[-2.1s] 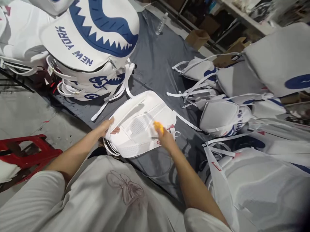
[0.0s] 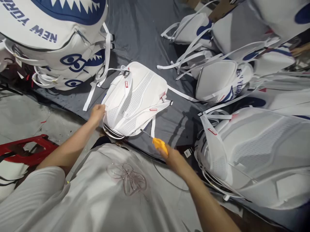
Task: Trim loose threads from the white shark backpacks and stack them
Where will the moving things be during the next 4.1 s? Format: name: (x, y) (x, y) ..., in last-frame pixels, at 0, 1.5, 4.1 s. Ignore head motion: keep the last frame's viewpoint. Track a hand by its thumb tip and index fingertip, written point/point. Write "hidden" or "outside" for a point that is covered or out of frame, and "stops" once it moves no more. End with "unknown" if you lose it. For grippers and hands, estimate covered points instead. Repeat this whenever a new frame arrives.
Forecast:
orange air blow gun: (160, 146) (146, 139) hidden
white shark backpack: (136, 101) hidden (140, 97)
right hand: (160, 147)/(160, 146) (143, 142)/(146, 143) unknown

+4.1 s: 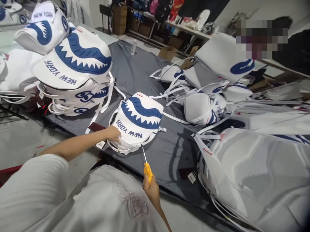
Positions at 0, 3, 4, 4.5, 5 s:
orange air blow gun: hidden hidden (146, 149) (135, 143) (141, 139)
white shark backpack: (137, 121) (133, 116) (139, 118) (164, 108) (161, 107)
left hand: (121, 143)/(120, 137) (144, 112)/(139, 116) (151, 114)/(142, 113) (151, 133)/(141, 129) (167, 135)/(153, 129)

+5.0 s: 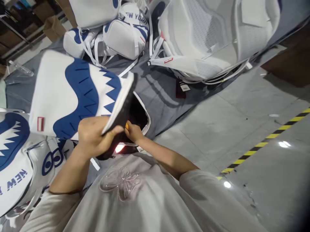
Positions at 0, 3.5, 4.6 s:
orange air blow gun: (127, 126) (99, 127) (86, 111)
white shark backpack: (87, 103) (98, 83) (98, 83)
white shark backpack: (12, 158) (89, 161) (91, 152)
left hand: (119, 119)/(106, 129) (90, 171)/(94, 165) (99, 154)/(95, 148)
right hand: (123, 127)/(124, 123) (98, 129)/(107, 128) (90, 119)/(103, 116)

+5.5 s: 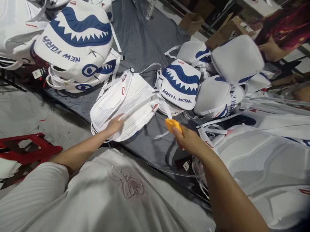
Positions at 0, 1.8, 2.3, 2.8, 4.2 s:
orange air blow gun: (173, 126) (125, 139) (122, 152) (105, 153) (118, 148)
left hand: (124, 118)/(124, 115) (103, 95)/(115, 102) (101, 94)/(114, 103) (106, 98)/(114, 107) (99, 144)/(109, 136)
right hand: (171, 127)/(170, 131) (122, 140)/(125, 143) (118, 156)/(118, 159) (102, 156)/(104, 158) (114, 149)/(114, 149)

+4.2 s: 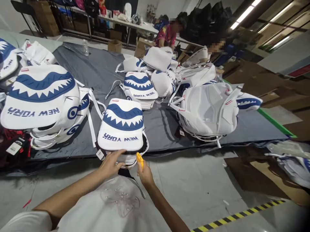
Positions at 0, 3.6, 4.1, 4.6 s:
orange air blow gun: (139, 159) (134, 136) hidden hidden
white shark backpack: (122, 128) (133, 117) (142, 106) (143, 99)
left hand: (126, 166)/(129, 154) (127, 111)/(121, 119) (141, 130)/(139, 132) (144, 123)/(138, 125)
right hand: (138, 162)/(137, 163) (133, 137)/(136, 136) unknown

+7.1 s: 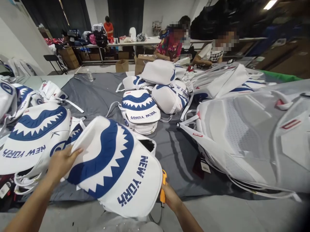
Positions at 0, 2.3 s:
white shark backpack: (116, 166) (131, 107)
white shark backpack: (34, 137) (114, 195)
left hand: (80, 149)/(77, 149) (74, 222)/(70, 225)

